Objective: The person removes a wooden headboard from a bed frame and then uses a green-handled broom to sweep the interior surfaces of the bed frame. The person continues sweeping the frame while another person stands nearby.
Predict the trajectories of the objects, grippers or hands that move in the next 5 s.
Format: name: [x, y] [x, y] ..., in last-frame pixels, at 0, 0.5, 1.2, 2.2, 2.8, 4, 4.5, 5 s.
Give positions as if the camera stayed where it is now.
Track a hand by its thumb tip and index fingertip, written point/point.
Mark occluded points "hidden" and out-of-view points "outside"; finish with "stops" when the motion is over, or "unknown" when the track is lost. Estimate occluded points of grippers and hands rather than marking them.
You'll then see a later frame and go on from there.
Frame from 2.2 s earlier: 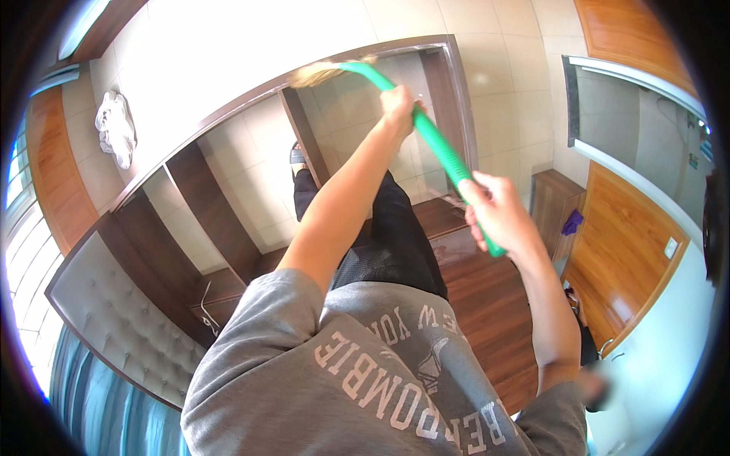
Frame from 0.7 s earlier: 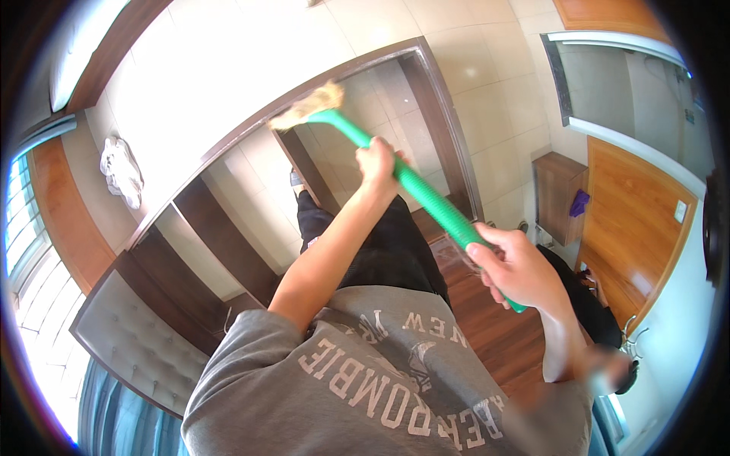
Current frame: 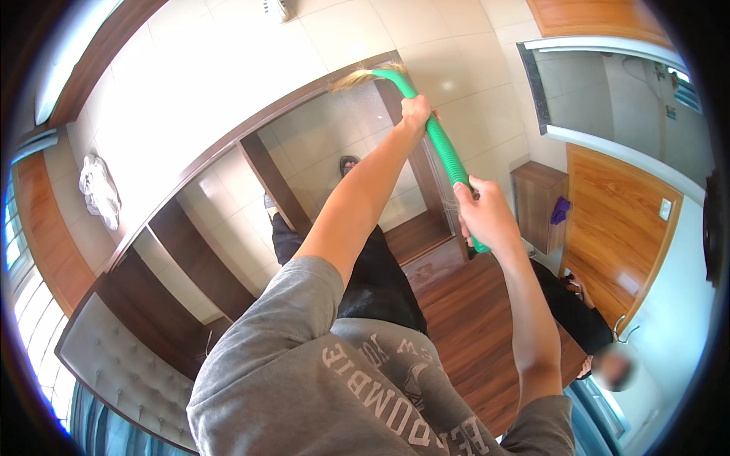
green-handled broom: [431, 125] [430, 164] [344, 189] [340, 202] [347, 198] [305, 186] [268, 225] [305, 181]
left hand: [422, 99]/[426, 104] [436, 135]/[432, 142] [157, 234]/[172, 225] [140, 297]/[153, 286] [126, 292]/[139, 282] [132, 303]/[144, 295] [133, 295]/[146, 287] [124, 299]/[135, 290]
right hand: [457, 187]/[462, 181] [441, 254]/[442, 245] [342, 248]/[339, 261] [313, 255]/[320, 252] [320, 253]/[333, 250] [283, 225]/[286, 228] [257, 288]/[265, 282] [284, 214]/[284, 220]

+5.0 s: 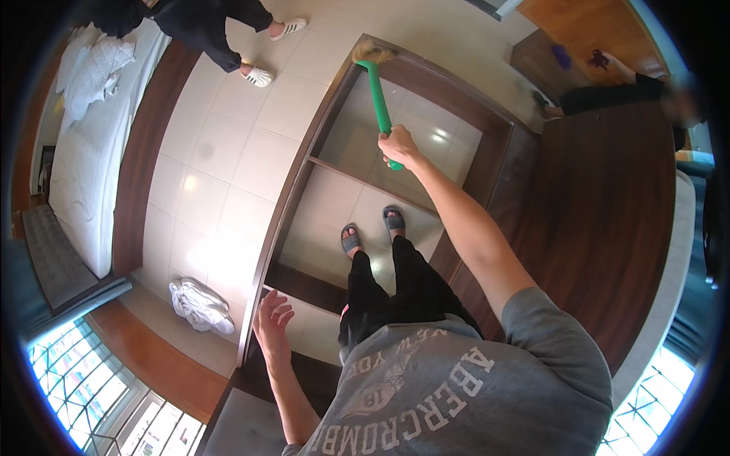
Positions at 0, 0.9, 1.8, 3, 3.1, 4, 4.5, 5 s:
green-handled broom: [379, 100] [374, 94] [373, 79] [399, 106] [406, 114] [399, 75] [442, 109] [467, 128]
left hand: [264, 299]/[275, 291] [262, 294]/[275, 286] [259, 308]/[269, 299] [258, 323]/[267, 311] [257, 322]/[266, 310] [261, 316]/[272, 306] [264, 293]/[276, 281] [266, 289]/[276, 277]
right hand: [381, 135]/[384, 144] [371, 124]/[372, 132] [366, 101]/[367, 108] [394, 122]/[396, 125] [404, 123]/[406, 126] [403, 87]/[403, 93] [435, 127]/[435, 134] [454, 158]/[451, 167]

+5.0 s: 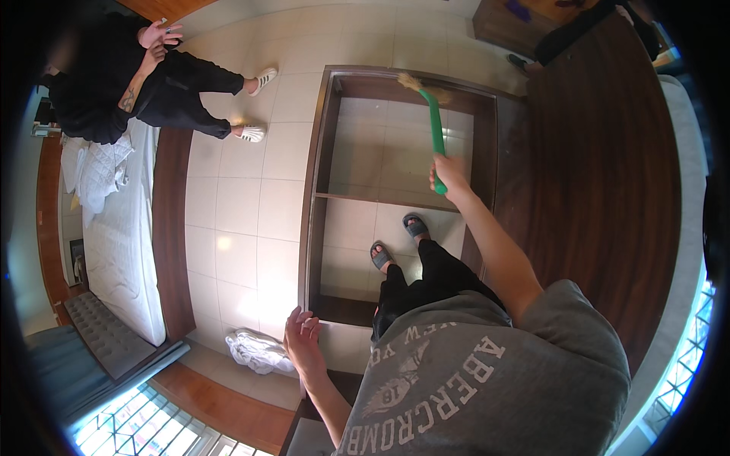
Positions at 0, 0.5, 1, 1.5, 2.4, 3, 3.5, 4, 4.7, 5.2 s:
green-handled broom: [436, 123] [379, 109] [418, 130] [379, 125] [462, 141] [453, 129] [492, 134] [522, 139] [506, 142] [498, 150]
left hand: [291, 319]/[298, 308] [290, 322]/[299, 311] [283, 312]/[291, 301] [280, 307]/[289, 296] [285, 291]/[295, 281] [286, 292]/[294, 281] [292, 294]/[301, 284] [298, 286]/[305, 275] [307, 264]/[319, 254] [301, 268]/[314, 258]
right hand: [434, 156]/[434, 165] [356, 134]/[355, 140] [418, 170]/[417, 176] [387, 153]/[389, 162] [479, 185]/[479, 196] [474, 170]/[476, 179] [501, 169]/[501, 179] [525, 176]/[526, 186] [496, 182]/[498, 186] [497, 205]/[495, 209]

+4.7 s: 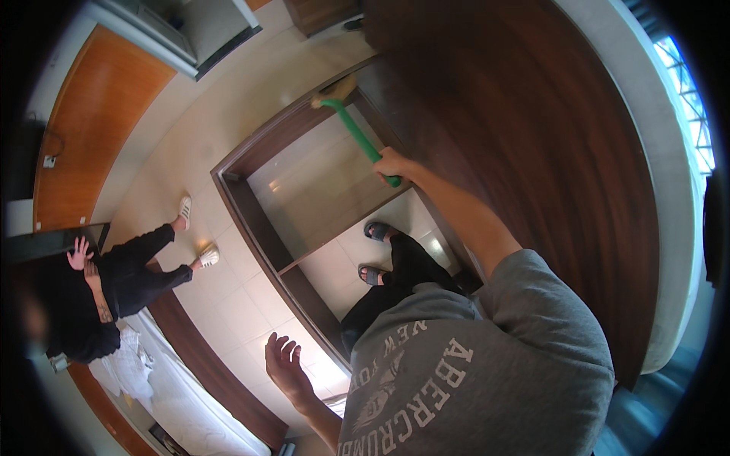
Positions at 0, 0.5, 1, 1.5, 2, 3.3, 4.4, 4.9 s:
green-handled broom: [356, 132] [355, 144] [330, 146] [278, 179] [268, 185] [227, 216] [221, 209] [217, 209]
left hand: [268, 346]/[275, 334] [270, 350]/[277, 336] [264, 334]/[270, 323] [248, 335]/[256, 324] [205, 319]/[212, 308] [196, 308]/[203, 299] [195, 296]/[203, 287] [195, 310]/[202, 301]
right hand: [374, 169]/[378, 171] [388, 186]/[392, 189] [353, 183]/[356, 186] [318, 204]/[326, 207] [281, 219]/[286, 222] [252, 223]/[258, 227] [239, 218]/[244, 223] [237, 215]/[244, 219]

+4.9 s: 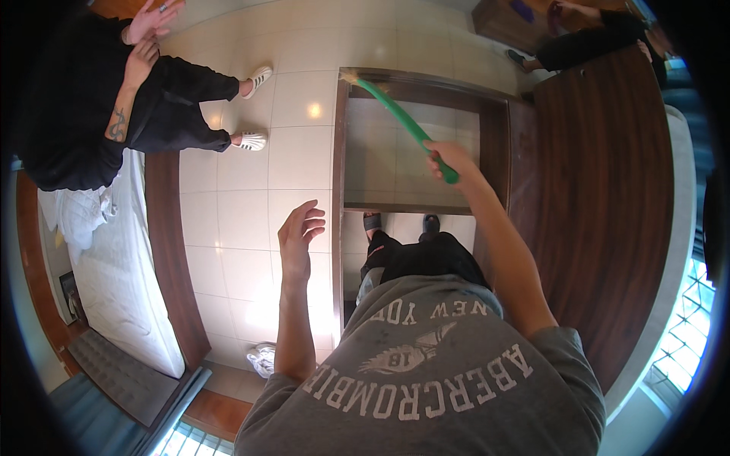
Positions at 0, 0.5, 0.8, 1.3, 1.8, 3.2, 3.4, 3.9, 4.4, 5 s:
green-handled broom: [405, 120] [421, 130] [406, 124] [392, 128] [425, 166] [439, 127] [442, 117] [431, 120] [422, 120] [422, 124]
left hand: [303, 211]/[316, 204] [296, 229]/[308, 222] [300, 222]/[315, 214] [308, 224]/[322, 217] [300, 233]/[313, 226] [353, 280]/[353, 266] [353, 276]/[352, 262] [337, 293]/[338, 278] [329, 289]/[332, 275] [322, 299]/[325, 283]
right hand: [426, 145]/[431, 156] [437, 153]/[440, 162] [410, 149]/[413, 157] [403, 152]/[407, 160] [446, 205]/[449, 213] [485, 163]/[488, 165] [482, 155]/[485, 154] [461, 153]/[467, 161] [454, 144]/[463, 152] [459, 146]/[468, 156]

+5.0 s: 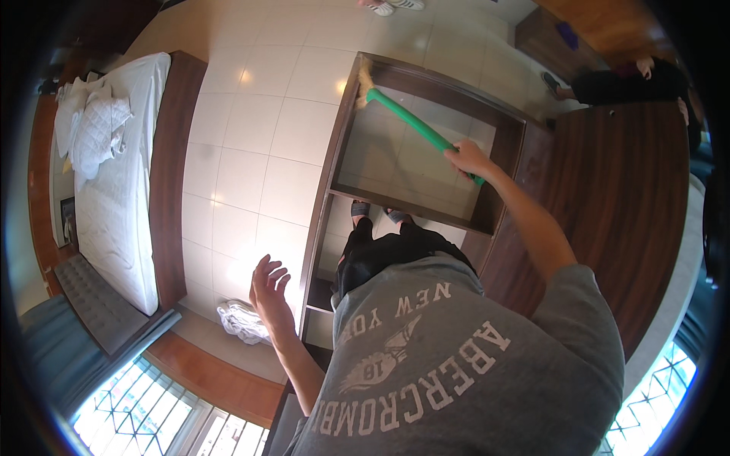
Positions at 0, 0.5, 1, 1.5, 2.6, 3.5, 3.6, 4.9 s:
green-handled broom: [413, 122] [411, 151] [448, 124] [443, 136] [426, 157] [411, 132] [412, 131] [432, 171]
left hand: [259, 270]/[269, 256] [264, 256]/[275, 244] [265, 245]/[275, 233] [270, 262]/[279, 248] [290, 290]/[301, 277] [273, 294]/[284, 280] [274, 293]/[285, 278] [433, 166]/[427, 172]
right hand: [447, 152]/[455, 165] [459, 176]/[464, 178] [489, 167]/[492, 173] [472, 179]/[475, 186] [448, 192]/[452, 207] [434, 169]/[436, 179] [432, 166]/[434, 177] [450, 217]/[451, 223]

